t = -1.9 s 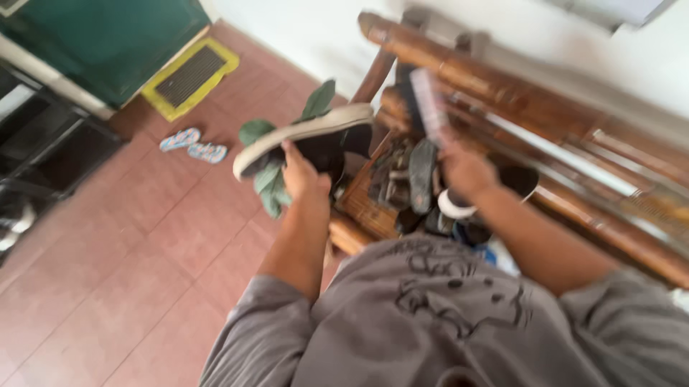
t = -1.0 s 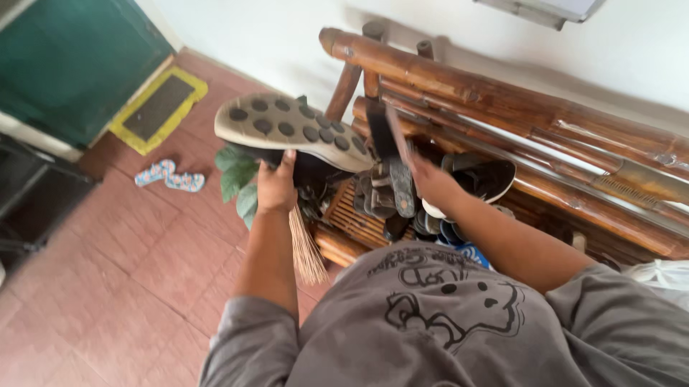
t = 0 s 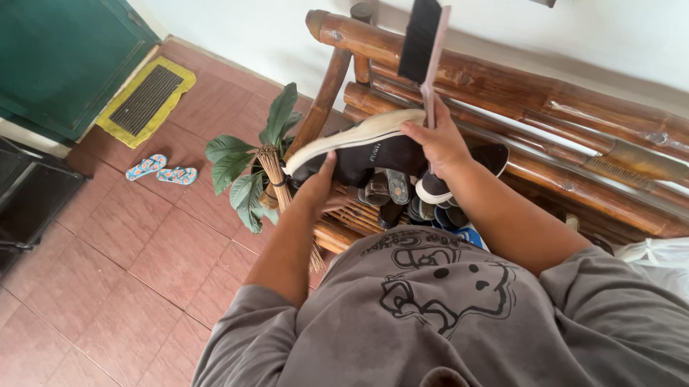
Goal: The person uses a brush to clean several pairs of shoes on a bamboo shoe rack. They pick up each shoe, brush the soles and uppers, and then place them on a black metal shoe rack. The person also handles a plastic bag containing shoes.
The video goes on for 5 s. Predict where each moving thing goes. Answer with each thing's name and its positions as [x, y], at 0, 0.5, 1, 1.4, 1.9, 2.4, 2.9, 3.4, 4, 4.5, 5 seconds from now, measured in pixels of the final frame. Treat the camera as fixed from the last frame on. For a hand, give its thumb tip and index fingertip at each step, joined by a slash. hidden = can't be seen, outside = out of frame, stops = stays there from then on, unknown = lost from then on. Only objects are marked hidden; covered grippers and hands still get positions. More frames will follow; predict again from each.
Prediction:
pink hand brush with black bristles: [428, 59] [344, 67] [373, 93] [344, 132] [401, 160] [426, 81] [352, 119] [351, 132] [343, 167] [344, 84] [343, 148]
black sneaker with cream sole: [361, 151] [360, 164] [316, 156] [312, 154] [367, 131] [361, 148] [355, 163] [337, 171] [308, 135] [310, 130] [292, 119]
left hand: [332, 154]/[347, 181] [368, 179]/[352, 110] [329, 167]/[280, 127] [325, 167]/[278, 123] [367, 165]/[319, 97] [321, 169]/[332, 136] [334, 179]/[324, 158] [317, 188]/[307, 169] [274, 179]/[294, 162] [282, 170]/[295, 159] [266, 161]/[270, 148]
right hand: [403, 127]/[424, 91] [373, 145]/[380, 86] [410, 148]/[403, 130] [401, 157]/[392, 140] [394, 139]/[380, 163] [401, 148]/[411, 126] [386, 177]/[386, 142] [401, 167]/[404, 170] [387, 188]/[375, 166] [372, 146]/[368, 129] [393, 185]/[378, 168]

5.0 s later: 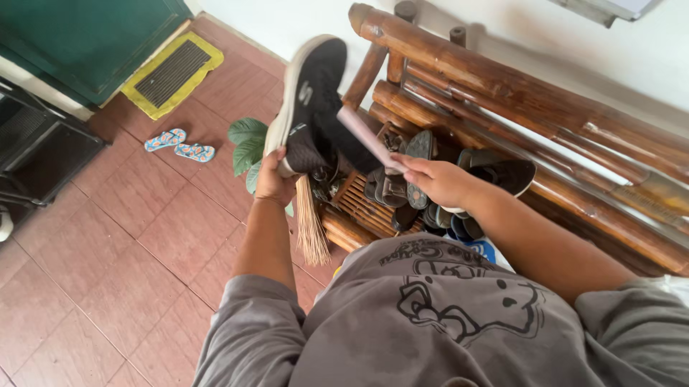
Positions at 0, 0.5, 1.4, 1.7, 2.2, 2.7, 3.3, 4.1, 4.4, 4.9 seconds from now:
pink hand brush with black bristles: [361, 138] [392, 133] [375, 121] [399, 204] [458, 142] [530, 136] [517, 217] [517, 159] [410, 142] [376, 148]
black sneaker with cream sole: [310, 105] [367, 107] [331, 115] [306, 105] [355, 130] [496, 171] [543, 212] [534, 215] stops
black sneaker with cream sole: [501, 176] [501, 176] [501, 176] [501, 176] [501, 176] [531, 148] [552, 129] [517, 111] [403, 141] [374, 119]
left hand: [281, 146]/[285, 133] [355, 157]/[332, 132] [312, 142]/[306, 132] [309, 146]/[289, 117] [350, 157]/[337, 131] [475, 171]/[467, 157] [471, 143]/[463, 150] [452, 153]/[454, 149] [392, 152]/[387, 170] [360, 147]/[367, 146]
right hand: [409, 179]/[395, 160] [392, 147]/[386, 150] [406, 151]/[403, 148] [431, 219]/[418, 209] [462, 183]/[465, 181] [498, 196]/[507, 183] [522, 252]/[530, 243] [520, 205]/[533, 192] [453, 186]/[452, 175] [425, 176]/[426, 168]

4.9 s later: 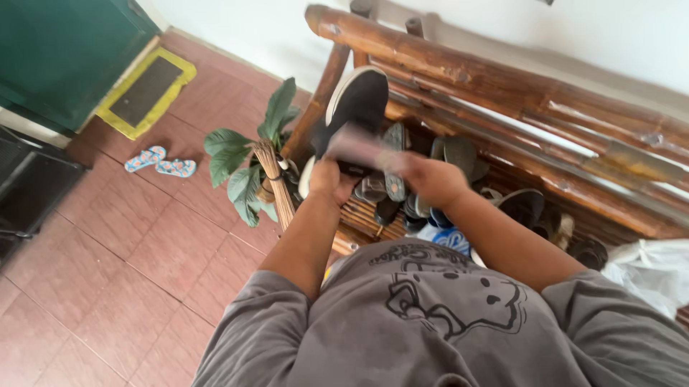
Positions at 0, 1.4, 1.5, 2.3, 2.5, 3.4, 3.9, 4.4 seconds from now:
pink hand brush with black bristles: [361, 148] [436, 80] [462, 61] [428, 129] [395, 108] [439, 103] [430, 127] [458, 97]
black sneaker with cream sole: [350, 118] [356, 47] [365, 51] [341, 104] [347, 103] [358, 112] [366, 125] [410, 126]
left hand: [345, 148]/[352, 147] [333, 97]/[357, 87] [341, 97]/[386, 94] [305, 112]/[323, 94] [326, 111]/[337, 93] [302, 121]/[327, 110] [301, 129]/[321, 114] [430, 187]/[415, 186]
right hand: [410, 174]/[411, 166] [425, 123]/[402, 125] [431, 120]/[414, 123] [444, 163]/[445, 162] [418, 155]/[420, 159] [446, 132]/[440, 147] [445, 154]/[452, 159] [424, 139]/[423, 139]

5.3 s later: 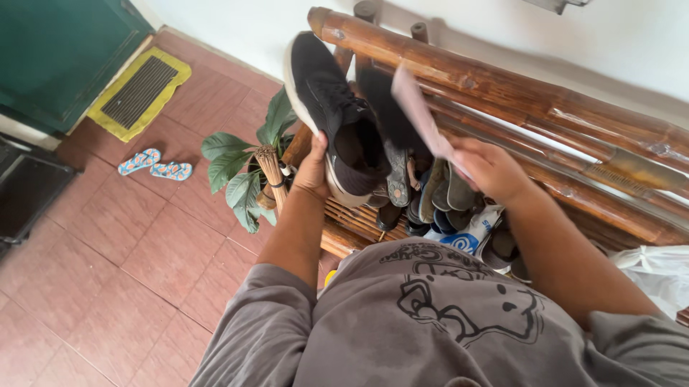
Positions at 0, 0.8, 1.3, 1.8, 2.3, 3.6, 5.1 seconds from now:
pink hand brush with black bristles: [411, 113] [410, 146] [396, 149] [402, 153] [369, 161] [425, 69] [408, 124]
black sneaker with cream sole: [336, 116] [371, 114] [340, 112] [361, 131] [319, 116] [346, 146] [286, 116]
left hand: [320, 135]/[339, 124] [370, 135]/[346, 119] [330, 128]/[321, 110] [346, 126]/[339, 125] [307, 116]/[310, 120] [341, 140]/[349, 136] [284, 120]/[269, 120]
right hand: [456, 157]/[440, 150] [415, 160]/[412, 147] [424, 185]/[408, 157] [410, 153]/[404, 136] [405, 192]/[387, 170] [454, 138]/[448, 135] [427, 163]/[425, 149]

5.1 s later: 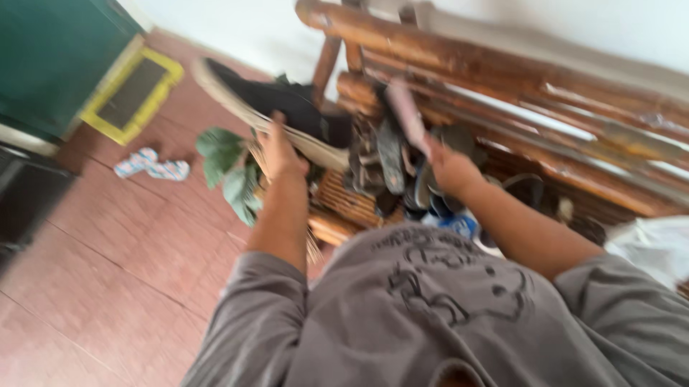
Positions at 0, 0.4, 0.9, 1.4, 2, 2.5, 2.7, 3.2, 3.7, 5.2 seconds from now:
pink hand brush with black bristles: [405, 116] [377, 149] [357, 93] [422, 140] [568, 211] [624, 273] [614, 257] [463, 125] [220, 168] [14, 260]
black sneaker with cream sole: [519, 196] [519, 196] [519, 196] [519, 196] [537, 198] [540, 199] [549, 189] [370, 133] [76, 323] outside
black sneaker with cream sole: [280, 113] [315, 128] [323, 123] [351, 106] [513, 209] [565, 267] [559, 249] [420, 148] [210, 227] [82, 287]
left hand: [278, 117]/[263, 117] [298, 133]/[300, 121] [300, 134]/[317, 118] [328, 116]/[350, 107] [491, 217]/[496, 219] [489, 252]/[510, 242] [502, 244]/[539, 236] [392, 217]/[415, 210] [247, 277]/[239, 260] [84, 299]/[77, 287]
right hand: [425, 156]/[423, 141] [422, 182]/[412, 156] [401, 150]/[392, 120] [452, 200]/[451, 176] [519, 255]/[522, 240] [561, 310]/[571, 304] [553, 286]/[565, 282] [438, 195]/[445, 179] [253, 227]/[250, 210] [104, 273]/[98, 267]

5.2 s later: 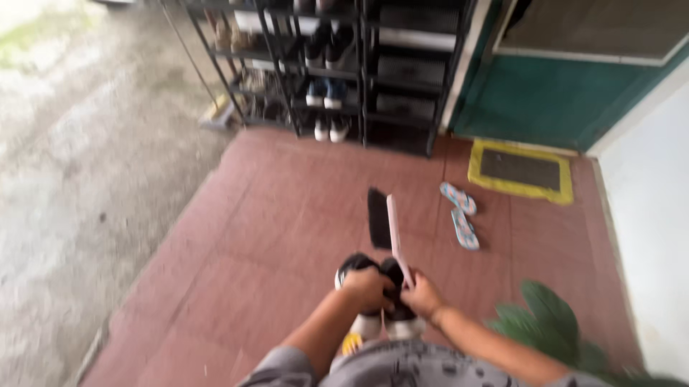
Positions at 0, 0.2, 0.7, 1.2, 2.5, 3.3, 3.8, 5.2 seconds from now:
pink hand brush with black bristles: [389, 231] [368, 216] [375, 155] [348, 66] [355, 16] [404, 55] [351, 23] [387, 203]
black sneaker with cream sole: [357, 277] [343, 250] [339, 168] [325, 35] [333, 30] [317, 31] [317, 31] hidden
black sneaker with cream sole: [397, 299] [384, 274] [381, 191] [372, 51] [366, 24] [344, 31] [344, 31] hidden
left hand: [391, 310]/[393, 291] [373, 284]/[379, 267] [342, 208]/[355, 200] [334, 109]/[339, 94] [342, 35]/[339, 19] [334, 89]/[318, 70] [331, 92]/[317, 61] [399, 172]/[399, 174]
right hand: [404, 296]/[405, 288] [387, 274]/[387, 265] [387, 207]/[394, 198] [387, 107]/[395, 95] [379, 42]/[385, 28] [420, 85]/[422, 94] outside [385, 226]/[387, 233]

